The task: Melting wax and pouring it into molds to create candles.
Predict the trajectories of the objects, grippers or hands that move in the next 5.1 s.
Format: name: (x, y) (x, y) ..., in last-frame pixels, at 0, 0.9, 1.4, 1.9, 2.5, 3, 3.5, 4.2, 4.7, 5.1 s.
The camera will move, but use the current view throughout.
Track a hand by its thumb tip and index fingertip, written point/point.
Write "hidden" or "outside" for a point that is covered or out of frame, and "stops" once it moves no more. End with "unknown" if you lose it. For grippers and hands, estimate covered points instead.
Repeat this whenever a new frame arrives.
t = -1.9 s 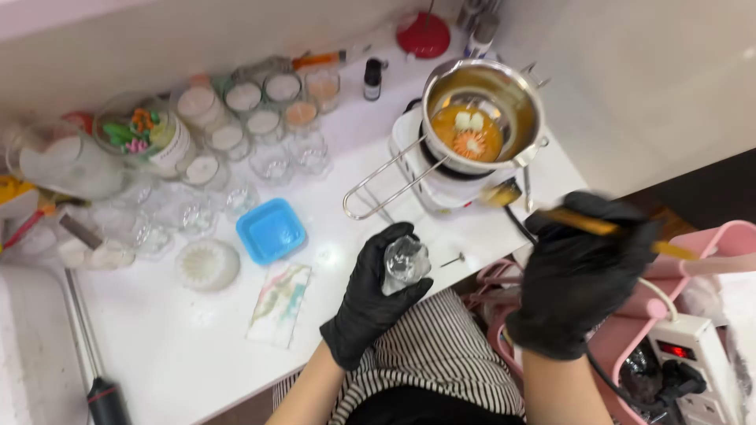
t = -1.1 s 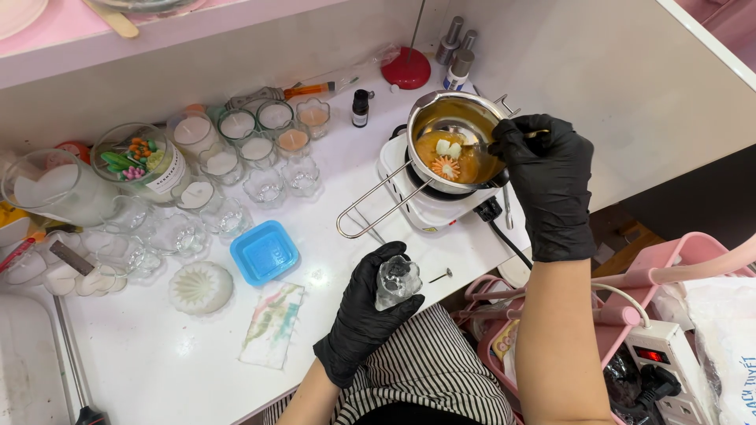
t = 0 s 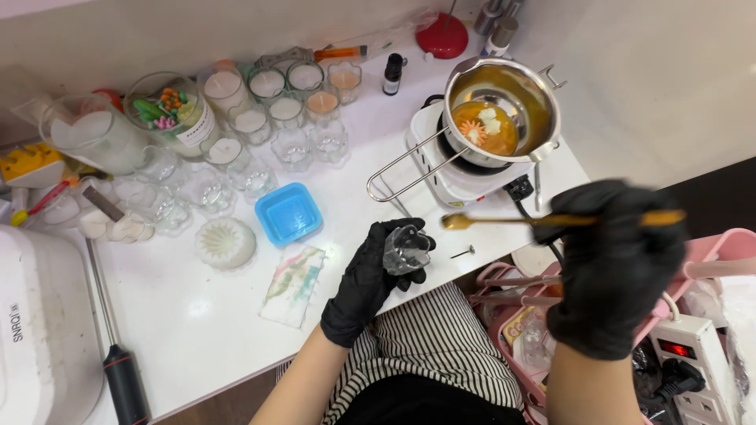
small clear glass candle cup: (406, 249) (412, 258) (410, 254) (414, 253) (412, 256) (415, 262) (417, 261) (413, 266) stops
long gold spoon: (561, 220) (463, 258) (470, 255) (463, 250) (466, 255) (477, 270) (472, 269) (470, 287) (465, 295) (477, 275)
left hand: (377, 225)/(419, 224) (396, 233)/(426, 226) (390, 228)/(423, 225) (394, 227)/(426, 226) (397, 231)/(426, 229) (399, 229)/(433, 237) (401, 233)/(427, 233) (400, 232)/(428, 241) (399, 238)/(426, 246) (400, 239)/(426, 246)
right hand: (631, 201)/(597, 211) (467, 258)/(460, 257) (487, 258)/(481, 249) (468, 239)/(460, 241) (486, 258)/(472, 251) (489, 273)/(467, 273) (502, 259)/(475, 261) (478, 299)/(462, 295) (485, 296)/(467, 291) (506, 267)/(481, 273)

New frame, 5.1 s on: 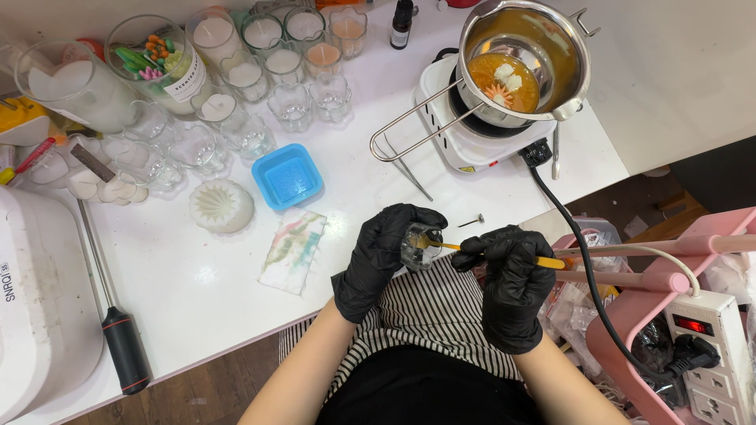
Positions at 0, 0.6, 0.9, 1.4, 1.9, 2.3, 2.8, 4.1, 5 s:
small clear glass candle cup: (419, 246) (417, 243) (420, 239) (414, 237) (411, 236) (408, 227) (417, 225) (411, 246) (419, 253)
long gold spoon: (487, 253) (483, 259) (483, 250) (490, 253) (472, 265) (474, 248) (519, 216) (483, 247) (496, 237)
left hand: (405, 213)/(433, 221) (401, 215)/(432, 216) (399, 215)/(430, 210) (418, 234)/(430, 210) (411, 241)/(425, 212) (398, 217)/(410, 194) (395, 211)/(423, 192) (413, 215)/(426, 257) (422, 223)/(429, 264)
right hand: (519, 245)/(492, 250) (529, 251)/(493, 257) (533, 239)/(500, 244) (527, 247)/(495, 249) (495, 269)/(473, 266) (520, 238)/(487, 247) (580, 210)/(539, 214) (464, 266)/(468, 249) (499, 208)/(487, 235)

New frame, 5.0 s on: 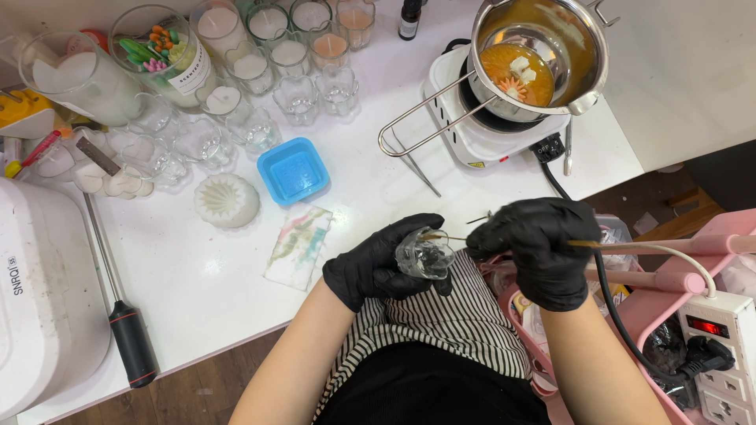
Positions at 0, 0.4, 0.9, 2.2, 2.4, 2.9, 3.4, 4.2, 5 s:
small clear glass candle cup: (424, 254) (427, 259) (434, 270) (438, 272) (435, 277) (449, 267) (442, 251) (437, 245) (394, 120)
long gold spoon: (506, 241) (497, 258) (506, 252) (507, 278) (527, 273) (547, 291) (532, 280) (701, 114) (592, 56)
left hand: (428, 223)/(434, 265) (422, 267)/(448, 236) (428, 248)/(452, 238) (423, 245)/(445, 240) (442, 240)/(455, 279) (455, 234)/(450, 264) (439, 220)/(447, 242) (431, 239)/(446, 229) (412, 143)/(385, 85)
right hand: (510, 212)/(496, 238) (473, 270)/(483, 248) (512, 232)/(495, 253) (553, 244)/(511, 272) (572, 239)/(532, 268) (581, 268)/(545, 298) (580, 255)/(538, 279) outside/(734, 102) (591, 57)/(608, 31)

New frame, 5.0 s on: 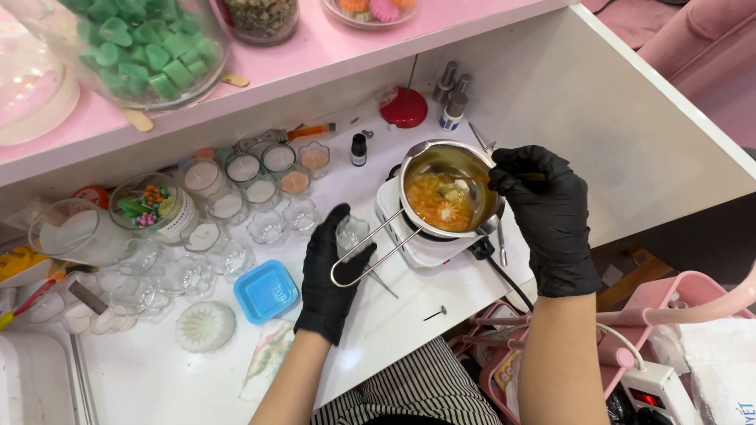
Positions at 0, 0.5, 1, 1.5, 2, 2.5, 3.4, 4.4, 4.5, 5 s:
small clear glass candle cup: (352, 236) (359, 205) stops
long gold spoon: (496, 178) (513, 190) (456, 228) (456, 217) stops
metal tweezers: (380, 280) (380, 280) (380, 280) (396, 314) (525, 231) (494, 180) (490, 175) (484, 189) (484, 193) (489, 209)
stained paper tissue: (265, 360) (265, 360) (265, 360) (265, 360) (265, 360) (265, 360) (265, 360) (265, 360) (265, 360) (305, 353)
small round metal wick tab: hidden hidden hidden hidden hidden hidden (457, 184) (450, 183) (452, 183) (457, 200)
left hand: (372, 248)/(343, 206) (373, 215)/(346, 177) (408, 315)/(391, 283) (387, 348)/(385, 338) (446, 367)/(451, 322) (381, 310)/(407, 321) (385, 312)/(409, 325) (269, 359)/(249, 342) (270, 359)/(241, 340) (299, 356)/(288, 343)
right hand: (497, 177)/(504, 160) (530, 189)/(542, 170) (478, 253)/(482, 229) (488, 292)/(508, 248) (522, 252)/(519, 234) (498, 185)/(500, 168) (502, 177)/(503, 164) (513, 189)/(502, 193) (511, 185)/(506, 195) (508, 207)/(502, 209)

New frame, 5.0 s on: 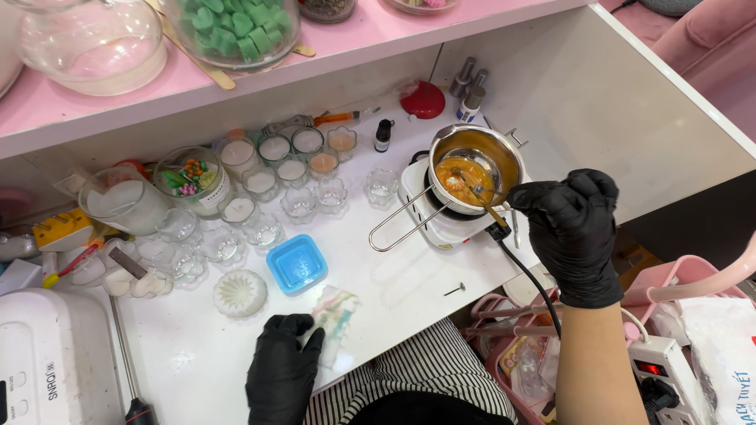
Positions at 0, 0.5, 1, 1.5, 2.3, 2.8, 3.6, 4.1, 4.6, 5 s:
metal tweezers: (513, 196) (448, 317) (386, 328) (384, 322) (390, 318) (393, 314) (448, 296) (525, 299) (527, 297) (467, 292)
stained paper tissue: (332, 327) (357, 331) (358, 318) (357, 315) (363, 321) (365, 322) (375, 305) (367, 299) stops
small round metal wick tab: (478, 189) (412, 313) (358, 335) (354, 333) (358, 328) (360, 327) (407, 295) (486, 289) (485, 288) (421, 290)
left hand: (319, 335)/(308, 323) (328, 350)/(315, 322) (348, 352)/(334, 336) (354, 345)/(351, 318) (342, 349)/(335, 318) (341, 348)/(333, 318) (353, 331)/(345, 302) (410, 321)/(407, 298) (449, 296)/(456, 290) (410, 289)/(427, 273)
right hand: (527, 197)/(523, 198) (481, 326)/(483, 334) (397, 327)/(390, 326) (399, 318)/(391, 313) (405, 318)/(400, 310) (400, 313)/(403, 306) (454, 300)/(462, 294) (533, 306)/(542, 300) (533, 303)/(545, 298) (473, 299)/(485, 290)

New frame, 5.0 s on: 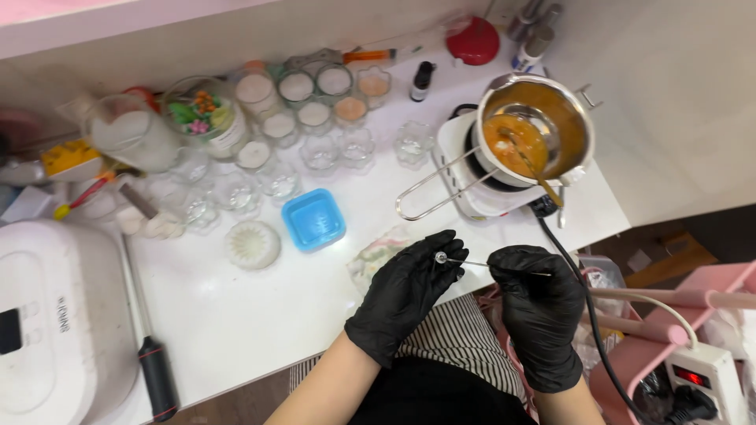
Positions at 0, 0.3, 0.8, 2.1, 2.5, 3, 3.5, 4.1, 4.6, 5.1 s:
long gold spoon: (532, 168) (532, 168) (532, 168) (532, 168) (551, 140) (593, 125) (565, 140) (580, 148) (577, 149) (589, 135)
metal tweezers: (493, 266) (451, 266) (439, 280) (429, 224) stops
small round metal wick tab: (441, 257) (400, 261) (185, 300) (216, 293) stops
left hand: (429, 255)/(449, 240) (383, 259)/(406, 243) (167, 310)/(178, 281) (347, 297)/(357, 276) (343, 289)/(353, 268) (380, 292)/(378, 258) (378, 289)/(375, 256) stops
right hand: (498, 273)/(514, 265) (460, 271)/(469, 262) (452, 282)/(461, 273) (524, 239)/(551, 235) (551, 149)/(569, 123) (630, 125)/(623, 119) (619, 123)/(601, 123) (636, 129)/(623, 130) (626, 130)/(607, 134) (647, 122)/(627, 123)

